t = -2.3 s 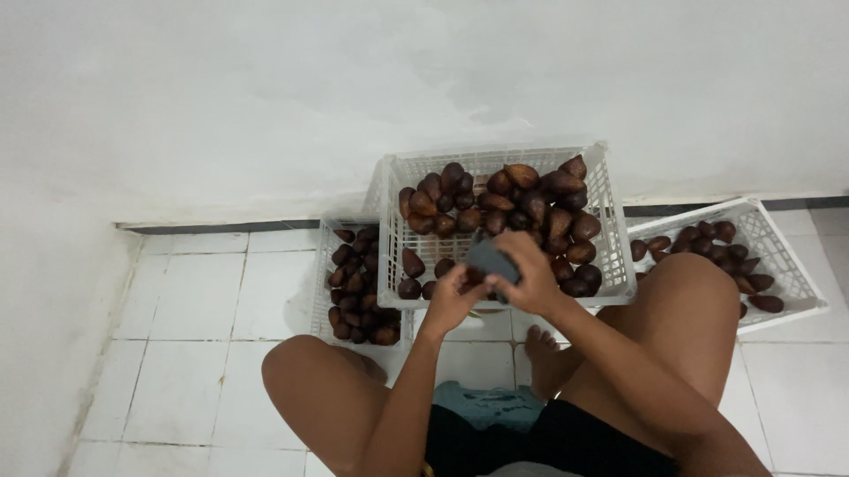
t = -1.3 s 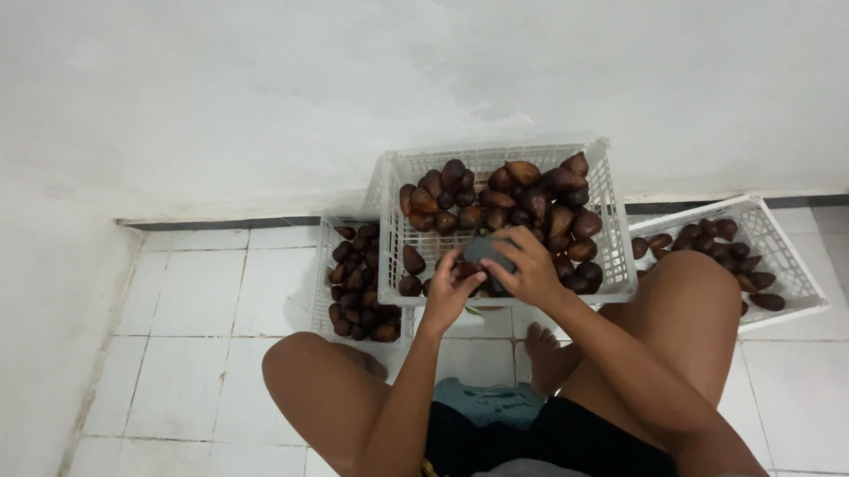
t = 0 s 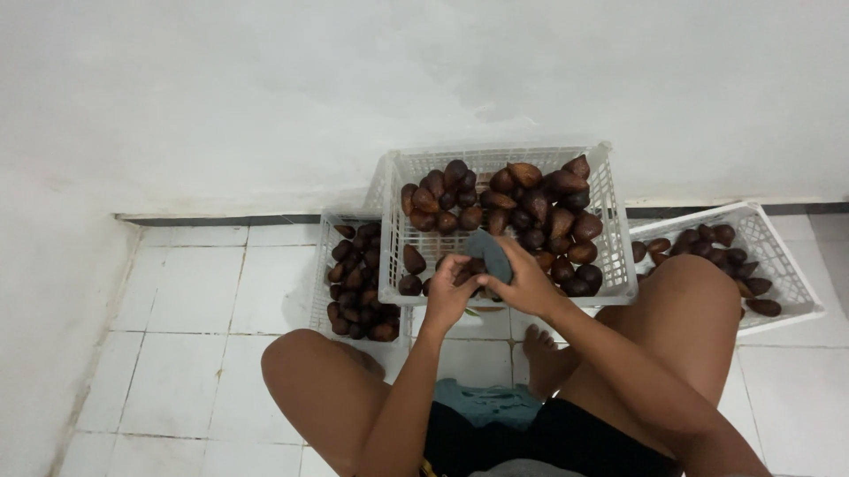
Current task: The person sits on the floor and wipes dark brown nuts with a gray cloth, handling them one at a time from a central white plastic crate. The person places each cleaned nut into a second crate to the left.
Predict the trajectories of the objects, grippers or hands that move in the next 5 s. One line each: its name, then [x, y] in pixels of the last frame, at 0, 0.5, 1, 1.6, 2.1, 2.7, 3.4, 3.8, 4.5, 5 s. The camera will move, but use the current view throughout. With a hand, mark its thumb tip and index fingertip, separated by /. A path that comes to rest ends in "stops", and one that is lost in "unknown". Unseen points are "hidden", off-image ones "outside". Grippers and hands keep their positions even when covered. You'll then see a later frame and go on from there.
gray cloth with yellow patch: [490, 256] [495, 253] [468, 274] [386, 347] [374, 293] [339, 279] [465, 245] [610, 196] [643, 171] [658, 164]
dark brown nut: [471, 269] [468, 258] [441, 278] [364, 343] hidden hidden hidden hidden hidden hidden
left hand: [488, 275]/[473, 260] [460, 255]/[447, 256] [428, 270]/[413, 277] [298, 262]/[290, 263] [282, 254]/[275, 248] [288, 269]/[280, 258] [306, 263]/[320, 262] [392, 278]/[399, 282] [528, 243]/[526, 236] [528, 181]/[516, 189]
right hand: [478, 275]/[481, 237] [481, 271]/[488, 231] [446, 289]/[450, 244] [356, 341]/[377, 331] [353, 284]/[380, 289] [320, 273]/[342, 269] [463, 249]/[466, 213] [616, 206]/[625, 182] [646, 181]/[657, 157] [660, 176]/[676, 152]

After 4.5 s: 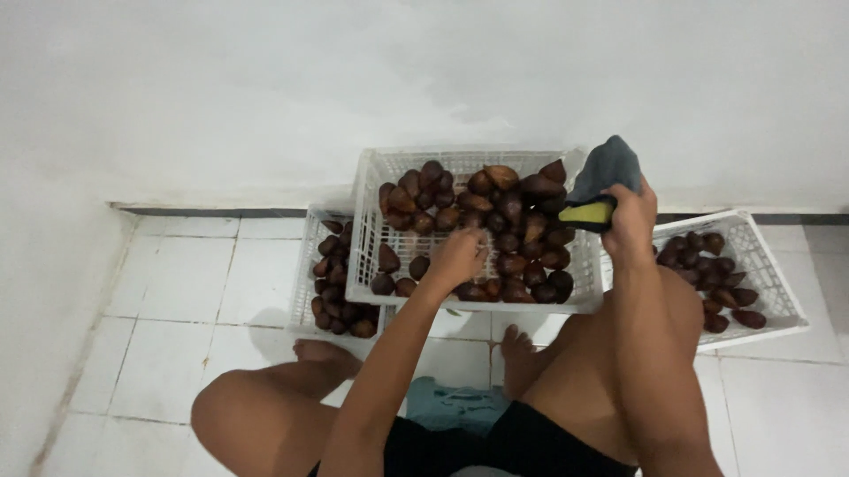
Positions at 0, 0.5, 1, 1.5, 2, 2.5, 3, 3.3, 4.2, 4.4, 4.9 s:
gray cloth with yellow patch: [601, 183] [612, 177] [605, 171] [598, 170] [582, 175] [576, 183] [562, 190] [543, 212] [483, 242] [451, 250] [448, 262]
orange-brown pointed nut: [501, 176] [501, 176] [497, 180] [495, 182] [478, 197] [480, 210] [445, 243] [418, 257] [419, 261] [433, 267] [432, 276]
left hand: [485, 250]/[485, 243] [495, 186]/[486, 194] [482, 174]/[478, 176] [478, 170]/[477, 166] [464, 171]/[478, 175] [475, 184]/[487, 185] [441, 225]/[442, 217] [420, 250]/[418, 235] [430, 267]/[423, 249] [446, 280]/[433, 263] [447, 278]/[446, 276]
right hand: [603, 192]/[615, 168] [613, 189]/[631, 165] [605, 183]/[618, 154] [600, 183]/[612, 156] [586, 186]/[599, 153] [579, 193]/[591, 161] [563, 201]/[571, 166] [543, 224]/[547, 189] [487, 255]/[484, 220] [446, 271]/[447, 233] [442, 267]/[452, 255]

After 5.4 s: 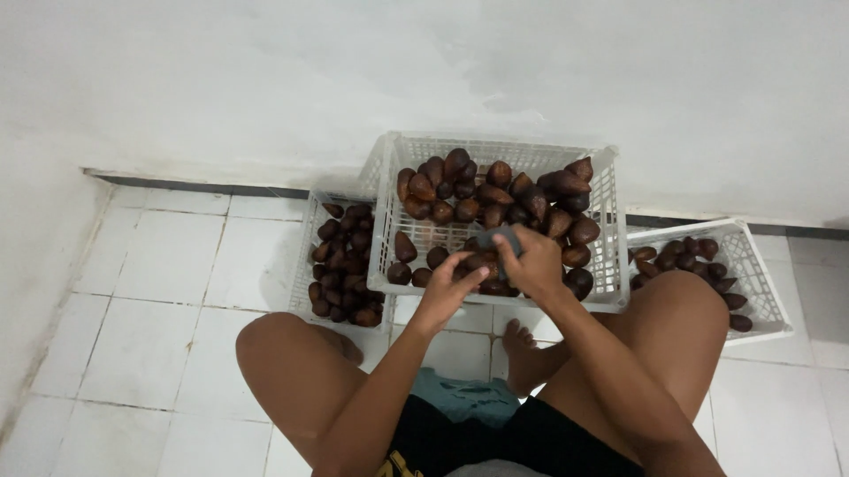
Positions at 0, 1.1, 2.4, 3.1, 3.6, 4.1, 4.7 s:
gray cloth with yellow patch: [501, 245] [495, 259] [518, 238] [481, 265] [500, 260] [528, 232] [474, 262]
orange-brown pointed nut: [479, 262] [469, 261] [451, 257] [453, 263] [465, 268] [457, 265] [451, 257]
left hand: [486, 270]/[479, 257] [486, 282]/[468, 258] [465, 265]/[451, 251] [466, 270]/[449, 262] [468, 274]/[459, 259] [455, 262]/[441, 240] [463, 272]/[452, 253]
right hand: [495, 237]/[506, 244] [482, 251]/[488, 244] [531, 217]/[529, 215] [473, 277]/[474, 242] [492, 256]/[491, 238] [524, 232]/[535, 213] [476, 280]/[471, 249]

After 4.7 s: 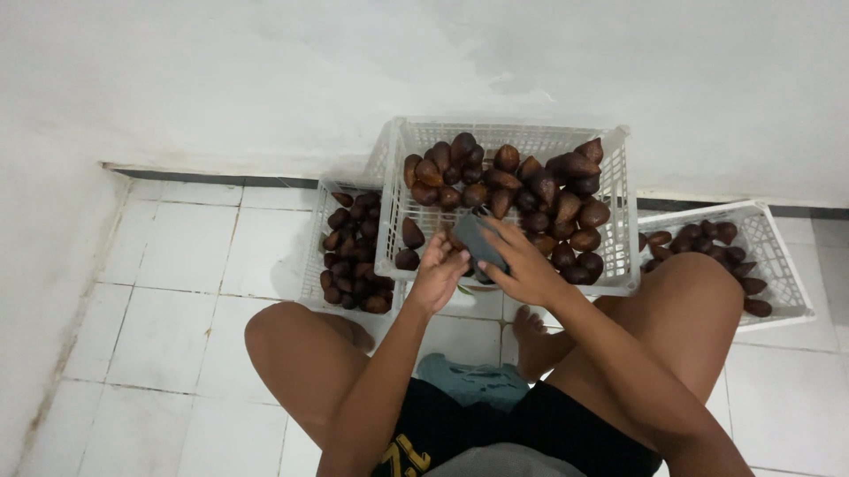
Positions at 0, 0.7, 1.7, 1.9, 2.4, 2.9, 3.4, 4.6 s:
gray cloth with yellow patch: [479, 244] [485, 239] [477, 237] [478, 241] [475, 239] [494, 233] stops
orange-brown pointed nut: [456, 240] [458, 239] [457, 243] [455, 245] [455, 243] [460, 233] [467, 234] [475, 243]
left hand: [469, 254]/[457, 236] [468, 247]/[460, 225] [465, 242]/[460, 227] [468, 247]/[463, 232] [466, 247]/[461, 228] [457, 245]/[456, 228] [465, 245]/[462, 226] [470, 250]/[474, 232]
right hand: [480, 261]/[476, 231] [489, 255]/[483, 225] [485, 254]/[478, 226] [483, 252]/[477, 221] [481, 260]/[476, 232] [501, 237]/[495, 214] stops

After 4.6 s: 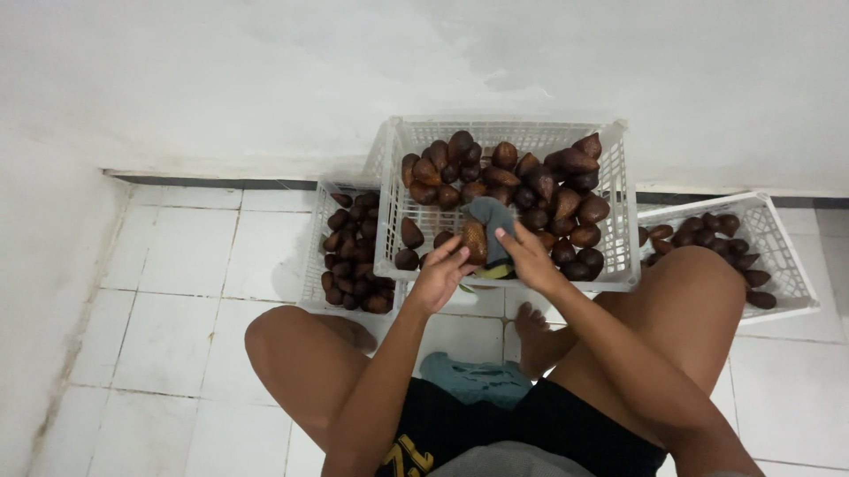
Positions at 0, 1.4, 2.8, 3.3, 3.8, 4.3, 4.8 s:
orange-brown pointed nut: [474, 241] [475, 238] [472, 236] [471, 238] [465, 246] [487, 252] [495, 264]
left hand: [469, 249]/[473, 230] [473, 247]/[476, 233] [466, 248]/[468, 229] [468, 248]/[470, 229] [469, 253]/[470, 236] [479, 258]/[480, 244] [497, 273]/[483, 251]
right hand: [498, 233]/[491, 214] [506, 224]/[498, 205] [504, 231]/[493, 213] [501, 229]/[493, 205] [486, 246]/[483, 223] [507, 223]/[514, 197] [497, 222]/[508, 214]

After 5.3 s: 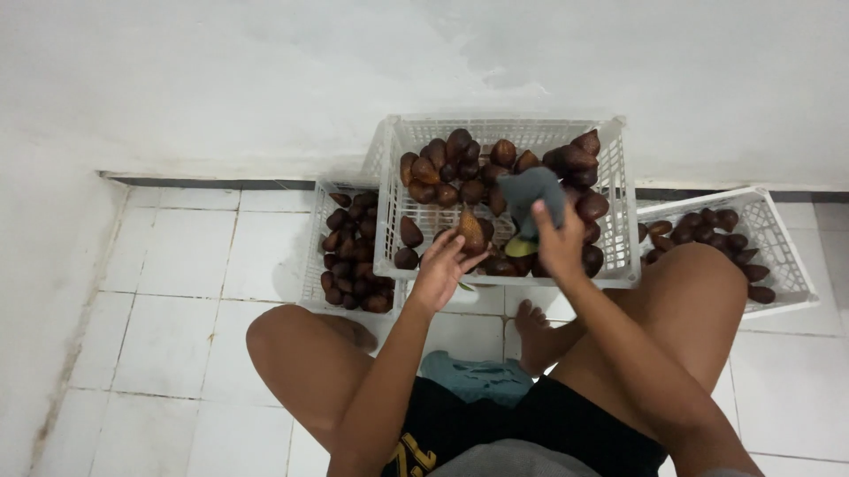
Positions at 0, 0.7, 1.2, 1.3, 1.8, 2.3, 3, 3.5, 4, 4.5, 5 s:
gray cloth with yellow patch: [532, 205] [493, 249] [529, 218] [535, 210] [499, 242] [504, 241] [495, 241] [485, 257] [433, 286] [383, 345] [349, 319]
orange-brown pointed nut: [471, 233] [485, 272] [486, 250] [482, 245] [481, 239] [489, 255] [469, 245] [459, 263] [403, 291] [358, 345] hidden
left hand: [462, 238]/[469, 227] [487, 259]/[486, 262] [479, 259]/[482, 243] [472, 251]/[479, 236] [489, 255]/[476, 229] [485, 268]/[486, 246] [476, 254]/[455, 214] [444, 259]/[453, 241] [364, 274]/[373, 257] [273, 252]/[275, 244] [272, 254]/[258, 237]
right hand: [535, 202]/[537, 206] [488, 248]/[488, 235] [527, 192]/[532, 216] [555, 181]/[544, 191] [503, 211]/[494, 216] [523, 218]/[513, 208] [474, 267]/[483, 223] [464, 281]/[472, 238] [414, 313]/[424, 258] [355, 353]/[373, 326] [308, 301]/[338, 289]

